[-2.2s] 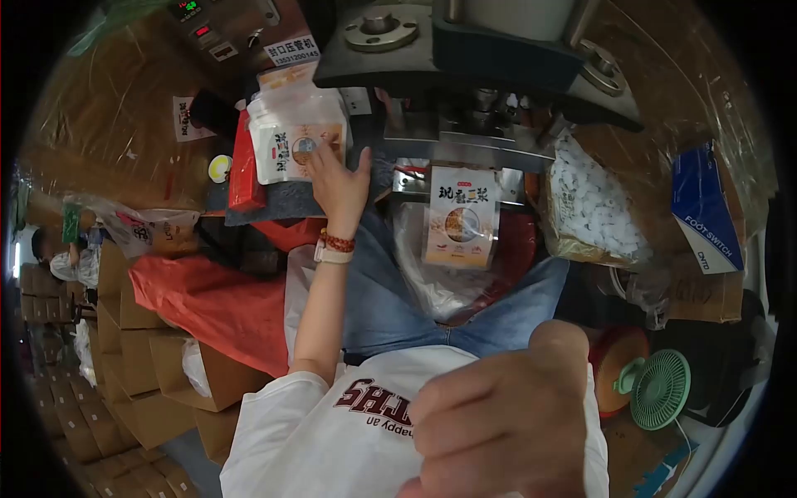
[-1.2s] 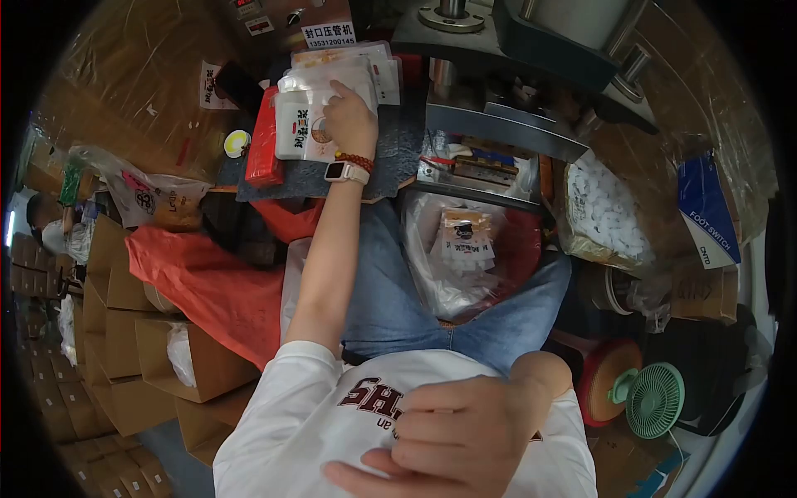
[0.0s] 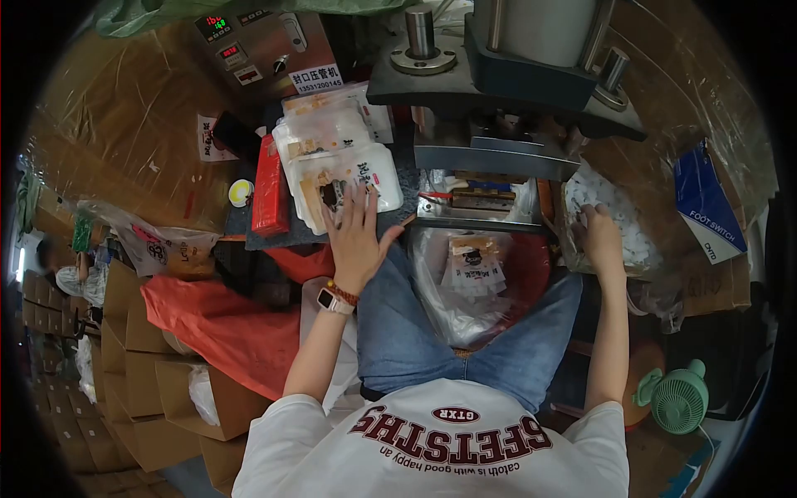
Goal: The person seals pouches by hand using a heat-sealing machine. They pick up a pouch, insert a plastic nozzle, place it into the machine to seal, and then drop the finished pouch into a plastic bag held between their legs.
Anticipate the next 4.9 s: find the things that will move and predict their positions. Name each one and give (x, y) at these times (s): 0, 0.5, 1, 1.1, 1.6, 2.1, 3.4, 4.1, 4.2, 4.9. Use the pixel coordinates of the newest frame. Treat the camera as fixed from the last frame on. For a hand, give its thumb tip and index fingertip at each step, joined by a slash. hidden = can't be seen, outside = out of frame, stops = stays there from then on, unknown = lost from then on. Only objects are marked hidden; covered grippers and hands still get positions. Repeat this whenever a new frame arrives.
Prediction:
printed pouch: (349, 189) (375, 219) (490, 258) (489, 265) (492, 223) (492, 230) hidden hidden hidden hidden
printed pouch: hidden (350, 187) (350, 187) (350, 187) (350, 187) (388, 242) (485, 229) hidden hidden hidden
printed pouch: hidden hidden hidden hidden hidden (357, 191) (373, 232) (494, 241) (498, 228) (497, 224)
printed pouch: hidden hidden hidden hidden hidden hidden (360, 187) (360, 187) (360, 187) (388, 234)
white plastic nozzle: hidden (565, 235) (501, 239) (491, 240) hidden hidden hidden hidden hidden hidden
white plastic nozzle: hidden hidden hidden hidden hidden hidden (576, 199) (487, 198) (488, 188) hidden
left hand: (392, 223)/(374, 192) (383, 246)/(390, 227) (456, 283)/(470, 269) (467, 272)/(467, 270) (468, 217)/(462, 215) (389, 267)/(401, 246) (375, 261)/(379, 234) (482, 227)/(485, 236) (483, 210)/(486, 216) (386, 255)/(401, 232)
right hand: (576, 223)/(582, 213) (560, 243)/(563, 224) (495, 288)/(493, 253) (505, 264)/(513, 223) (571, 213)/(572, 197) (541, 258)/(548, 244) (579, 208)/(576, 198) (565, 212)/(576, 192) (578, 205)/(585, 192) (512, 258)/(514, 232)

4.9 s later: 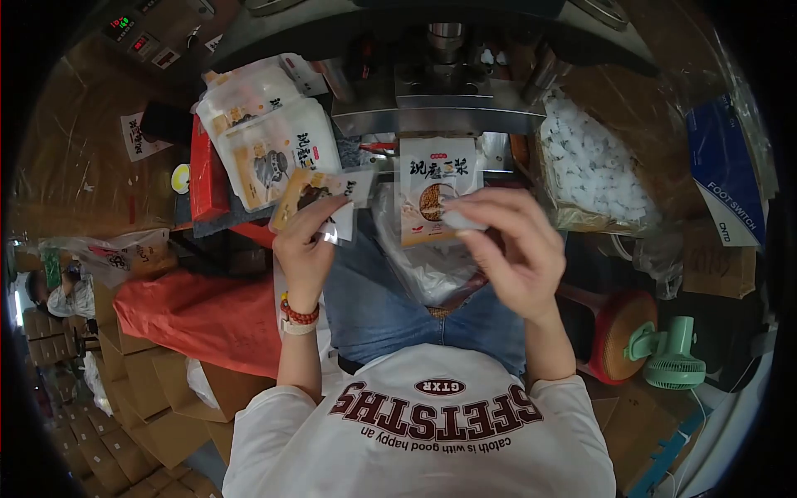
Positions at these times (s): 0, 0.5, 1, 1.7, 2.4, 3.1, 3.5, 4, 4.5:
printed pouch: (320, 204) (437, 228) (439, 187) hidden hidden hidden hidden hidden hidden
printed pouch: (280, 159) (280, 159) (284, 156) (362, 211) (440, 195) (443, 177) hidden hidden hidden
printed pouch: hidden hidden hidden (282, 156) (282, 156) (361, 216) (443, 228) (446, 178) (446, 178)
printed pouch: hidden hidden hidden hidden hidden (280, 158) (280, 158) (283, 153) (356, 220)
white plastic nozzle: (462, 219) (442, 157) hidden hidden hidden hidden hidden hidden hidden
white plastic nozzle: hidden hidden hidden hidden hidden hidden (451, 154) (446, 145) (442, 137)
left hand: (325, 227)/(337, 199) (439, 203)/(442, 203) (372, 182)/(359, 164) (362, 245)/(381, 217) (421, 159)/(429, 167) (364, 244)/(382, 221) (437, 198)/(443, 203) (345, 157)/(315, 138) (355, 251)/(375, 222)
right hand: (464, 232)/(461, 202) (517, 175)/(537, 138) (551, 164)/(551, 149) (476, 230)/(476, 201) (552, 151)/(554, 137) (433, 256)/(421, 235) (541, 171)/(555, 135) (553, 165)/(549, 136) (442, 255)/(418, 219)

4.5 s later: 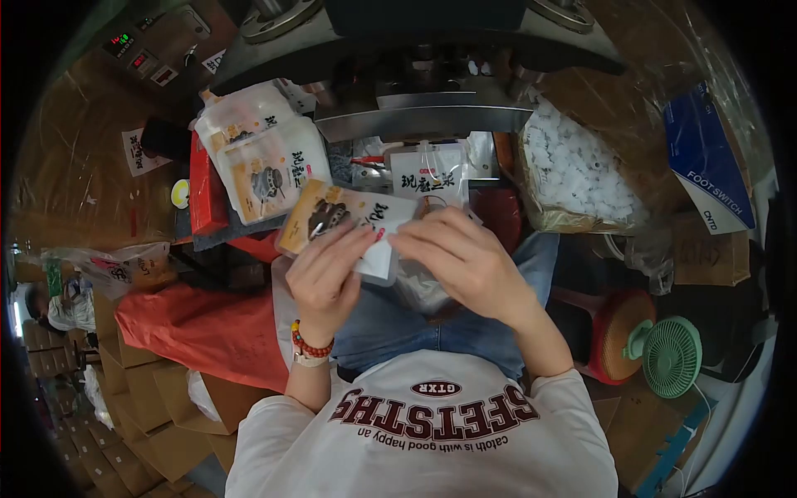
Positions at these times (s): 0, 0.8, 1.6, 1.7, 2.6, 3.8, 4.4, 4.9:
printed pouch: (347, 229) (431, 237) (427, 198) (427, 198) hidden hidden hidden hidden
printed pouch: (274, 173) (274, 173) (298, 212) (318, 216) (424, 191) hidden hidden hidden
printed pouch: hidden hidden (273, 171) (273, 171) (273, 171) (425, 218) (429, 191) (429, 191)
printed pouch: hidden hidden hidden hidden hidden (275, 172) (288, 189) (360, 246)
white plastic nozzle: hidden hidden hidden hidden hidden (424, 148) (423, 158) (423, 166)
white plastic nozzle: hidden hidden hidden hidden hidden hidden (540, 161) (498, 194)
left hand: (349, 259)/(366, 231) (426, 216)/(426, 219) (311, 244)/(315, 212) (323, 242)/(329, 216) (415, 169)/(423, 174) (419, 186)/(427, 191) (313, 215)/(307, 186) (359, 273)/(384, 246)
right hand: (430, 260)/(404, 227) (493, 198)/(509, 157) (556, 163)/(552, 146) (547, 177)/(543, 154) (539, 171)/(539, 157) (555, 170)/(563, 144) (542, 173)/(544, 148) (446, 262)/(412, 249)

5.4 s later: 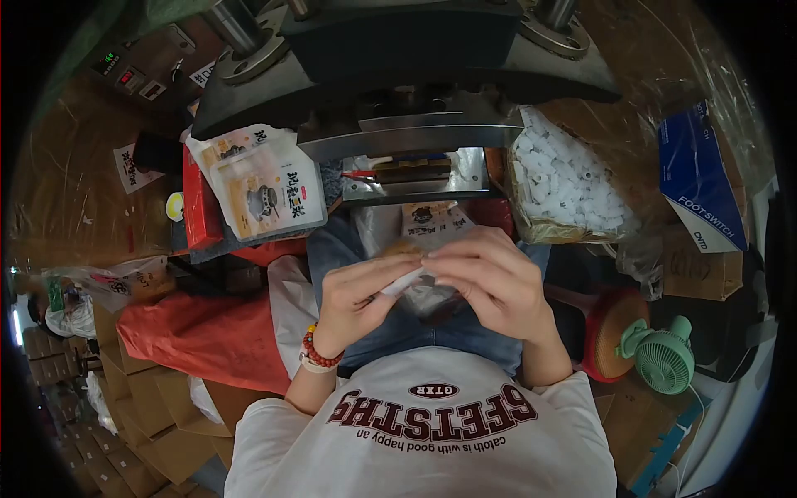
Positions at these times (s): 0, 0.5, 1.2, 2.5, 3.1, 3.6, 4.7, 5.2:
printed pouch: (402, 270) (416, 219) (413, 206) hidden hidden hidden hidden hidden
printed pouch: (270, 195) (270, 195) (336, 254) (411, 217) hidden hidden hidden hidden
printed pouch: hidden hidden (265, 201) (314, 242) (414, 240) (417, 215) hidden hidden
printed pouch: hidden hidden hidden (265, 194) (265, 194) (270, 194) (413, 214) (413, 214)
printed pouch: hidden hidden hidden hidden hidden hidden (267, 192) (291, 227)
white plastic nozzle: hidden hidden hidden (415, 251) (413, 172) hidden hidden hidden
left hand: (404, 277)/(414, 260) (403, 182)/(409, 184) (341, 279)/(360, 251) (317, 264)/(329, 238) (408, 208)/(415, 212) (320, 218)/(280, 181) (403, 186)/(410, 190) (304, 250)/(311, 224)
right hand: (448, 286)/(432, 260) (527, 181)/(519, 158) (413, 274)/(402, 249) (415, 265)/(411, 233) (531, 187)/(542, 159) (537, 168)/(539, 153) (531, 172)/(534, 150) (510, 195)/(515, 170)

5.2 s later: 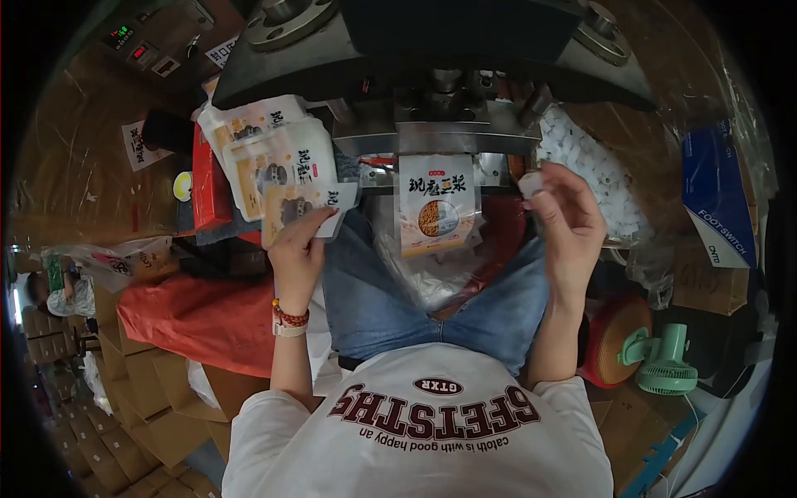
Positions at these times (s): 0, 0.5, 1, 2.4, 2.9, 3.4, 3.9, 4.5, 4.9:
printed pouch: (306, 212) (402, 263) (440, 239) (454, 213) hidden hidden hidden hidden hidden
printed pouch: (281, 168) (281, 168) (281, 168) (411, 251) (439, 207) (441, 200) hidden hidden hidden
printed pouch: hidden hidden hidden (284, 177) (284, 177) (322, 214) (376, 240) (421, 239) (437, 241)
white plastic nozzle: (532, 186) (482, 185) (443, 185) hidden hidden hidden hidden hidden hidden
white plastic nozzle: hidden hidden hidden hidden hidden (454, 229) (447, 204) (440, 183) (437, 173)
left hand: (318, 236)/(326, 210) (375, 267)/(402, 239) (429, 218)/(427, 235) (405, 260)/(411, 247) (420, 180)/(422, 186) (331, 243)/(344, 213) (374, 265)/(402, 236) (411, 251)/(431, 230) (427, 205)/(431, 217)
right hand: (537, 193)/(542, 169) (475, 275)/(457, 246) (494, 201)/(502, 168) (449, 266)/(438, 227) (544, 173)/(542, 156) (457, 237)/(449, 206) (458, 276)/(442, 241) (476, 247)/(472, 216) (533, 193)/(551, 165)

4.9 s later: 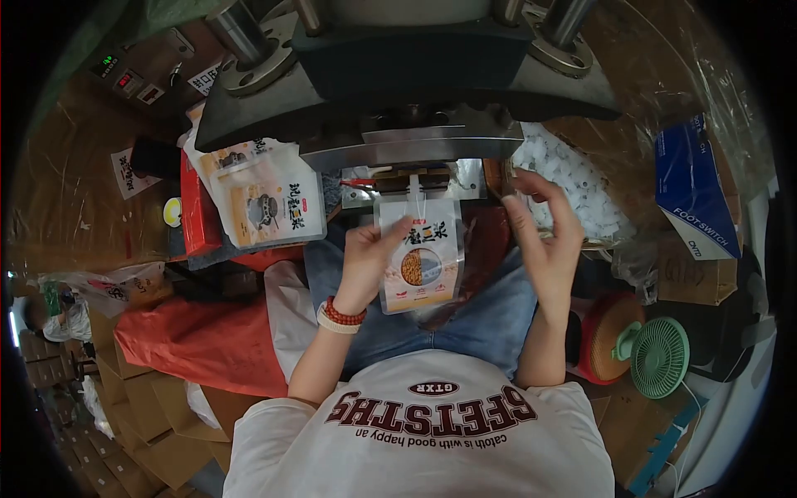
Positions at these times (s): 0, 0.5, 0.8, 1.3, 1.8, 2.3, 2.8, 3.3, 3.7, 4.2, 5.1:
printed pouch: (420, 255) (425, 224) (425, 224) (425, 224) hidden hidden hidden hidden hidden hidden hidden
printed pouch: (271, 204) (271, 204) (285, 237) (425, 299) (413, 228) (400, 228) hidden hidden hidden hidden hidden
printed pouch: hidden hidden (266, 204) (266, 204) (266, 204) (279, 245) (408, 272) (409, 224) (408, 226) hidden hidden
printed pouch: hidden hidden hidden hidden hidden (266, 203) (266, 203) (266, 203) (288, 235) (391, 271) (414, 224)
printed pouch: hidden hidden hidden hidden hidden hidden hidden hidden (261, 207) (261, 207) (285, 242)
white plastic nozzle: hidden hidden hidden hidden hidden (448, 248) (419, 224) hidden hidden hidden hidden
white plastic nozzle: hidden hidden hidden hidden hidden hidden hidden hidden (506, 194) (421, 242) hidden
left hand: (406, 223)/(411, 234) (348, 206)/(305, 170) (301, 260)/(313, 232) (409, 292)/(424, 272) (399, 192)/(406, 198) (297, 264)/(307, 238) (405, 265)/(407, 259) (407, 200)/(411, 205) (296, 260)/(301, 238) (388, 275)/(392, 261) (299, 266)/(308, 237)
right hand: (506, 206)/(523, 177) (523, 182)/(528, 171) (536, 187)/(535, 175) (447, 306)/(440, 269) (518, 184)/(520, 165) (436, 262)/(447, 237) (431, 255)/(440, 212) (527, 189)/(530, 176) (505, 209)/(512, 186) (424, 270)/(427, 226) (523, 203)/(530, 177)

